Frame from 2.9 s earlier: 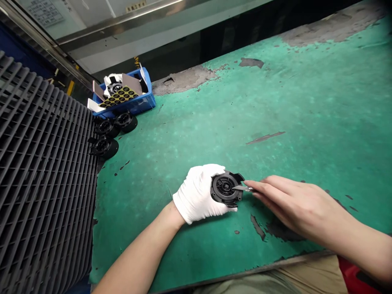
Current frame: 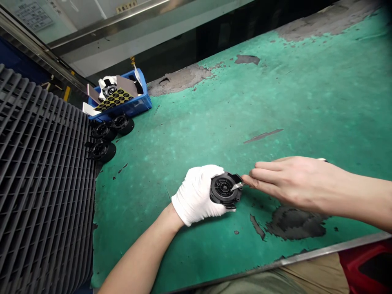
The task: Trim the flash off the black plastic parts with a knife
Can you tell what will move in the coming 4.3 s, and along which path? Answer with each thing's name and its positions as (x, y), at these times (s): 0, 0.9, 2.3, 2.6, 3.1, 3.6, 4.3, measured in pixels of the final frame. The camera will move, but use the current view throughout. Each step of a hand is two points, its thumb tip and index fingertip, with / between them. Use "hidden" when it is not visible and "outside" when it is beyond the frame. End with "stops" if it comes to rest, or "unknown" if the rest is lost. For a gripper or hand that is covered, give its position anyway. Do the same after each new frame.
slim metal trimming knife: (242, 185) (244, 190) (245, 195) (245, 194) stops
left hand: (236, 212)/(225, 173) (237, 214)/(221, 178) (236, 219)/(217, 182) (237, 219)/(218, 182) (241, 217)/(226, 179) stops
right hand: (261, 182)/(240, 183) (275, 193)/(244, 183) (260, 208)/(241, 187) (267, 211)/(242, 187) (287, 211)/(244, 190) (286, 202)/(246, 188) (286, 206)/(246, 188)

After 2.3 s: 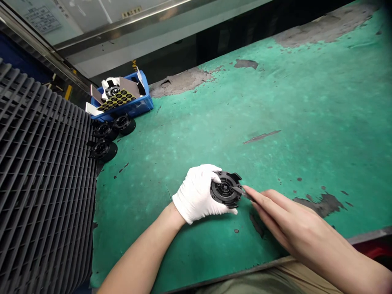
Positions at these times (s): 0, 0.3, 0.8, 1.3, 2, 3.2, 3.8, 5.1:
left hand: (236, 218)/(217, 182) (236, 218)/(217, 182) (240, 216)/(226, 178) (238, 215)/(226, 179) (238, 215)/(226, 179) (239, 215)/(225, 179) (235, 216)/(226, 181) (242, 213)/(228, 184)
right hand: (259, 206)/(240, 185) (265, 209)/(241, 186) (285, 208)/(243, 189) (284, 200)/(245, 187) (283, 203)/(245, 186) (264, 181)/(241, 184) (272, 188)/(241, 182) (274, 196)/(247, 187)

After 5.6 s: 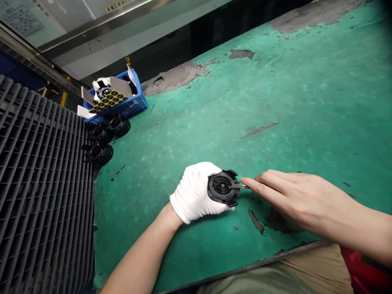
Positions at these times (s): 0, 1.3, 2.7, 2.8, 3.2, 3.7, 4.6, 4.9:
slim metal trimming knife: (243, 186) hidden (231, 177) (231, 177) (232, 177) (233, 177) (235, 180) (237, 183)
left hand: (241, 211)/(227, 180) (236, 208)/(224, 177) (216, 204)/(224, 158) (217, 205)/(224, 159) (217, 204)/(224, 158) (216, 205)/(222, 158) (225, 206)/(227, 162) (227, 206)/(227, 167)

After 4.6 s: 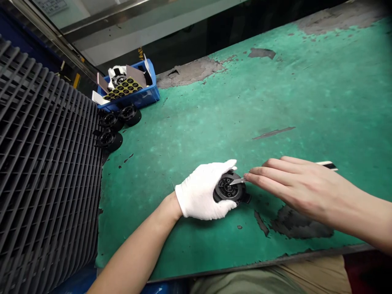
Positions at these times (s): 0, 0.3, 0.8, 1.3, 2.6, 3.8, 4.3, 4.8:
slim metal trimming knife: (244, 180) (245, 182) (246, 184) (246, 186) (248, 190) (247, 190) (253, 189) (253, 182)
left hand: (231, 204)/(237, 161) (232, 205)/(237, 167) (241, 222)/(241, 169) (241, 221)/(239, 169) (243, 223)/(238, 168) (244, 223)/(239, 168) (247, 208)/(233, 175) (245, 211)/(230, 179)
right hand: (268, 178)/(242, 181) (270, 185)/(241, 180) (272, 192)/(245, 183) (272, 195)/(244, 187) (272, 198)/(246, 188) (273, 194)/(245, 185) (269, 199)/(255, 190) (275, 192)/(249, 177)

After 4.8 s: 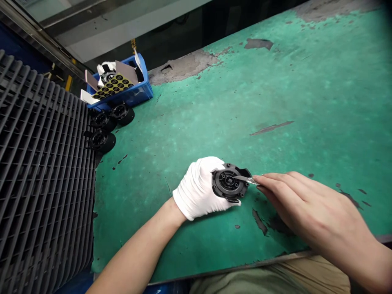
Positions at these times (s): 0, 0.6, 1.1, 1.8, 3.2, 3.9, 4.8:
left hand: (243, 210)/(228, 178) (246, 210)/(228, 178) (244, 209)/(227, 177) (247, 212)/(229, 179) (240, 200)/(228, 159) (242, 209)/(225, 166) (252, 200)/(235, 183)
right hand: (274, 190)/(247, 176) (272, 189)/(248, 175) (279, 188)/(246, 178) (287, 194)/(249, 182) (267, 182)/(248, 176) (264, 195)/(252, 189) (268, 179)/(257, 177)

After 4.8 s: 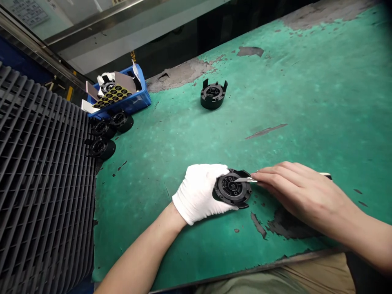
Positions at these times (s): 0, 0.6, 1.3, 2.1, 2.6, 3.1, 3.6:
slim metal trimming knife: (251, 180) (250, 180) (251, 185) (251, 191) (265, 181) (253, 186) (252, 186)
left hand: (249, 203)/(232, 187) (249, 203)/(231, 187) (250, 205)/(236, 185) (247, 214)/(231, 181) (244, 214)/(211, 187) (248, 220)/(231, 186) (248, 219)/(231, 188)
right hand: (264, 182)/(253, 180) (268, 184)/(250, 179) (279, 190)/(256, 182) (285, 210)/(252, 191) (275, 195)/(265, 185) (274, 193)/(253, 187) (279, 196)/(250, 184)

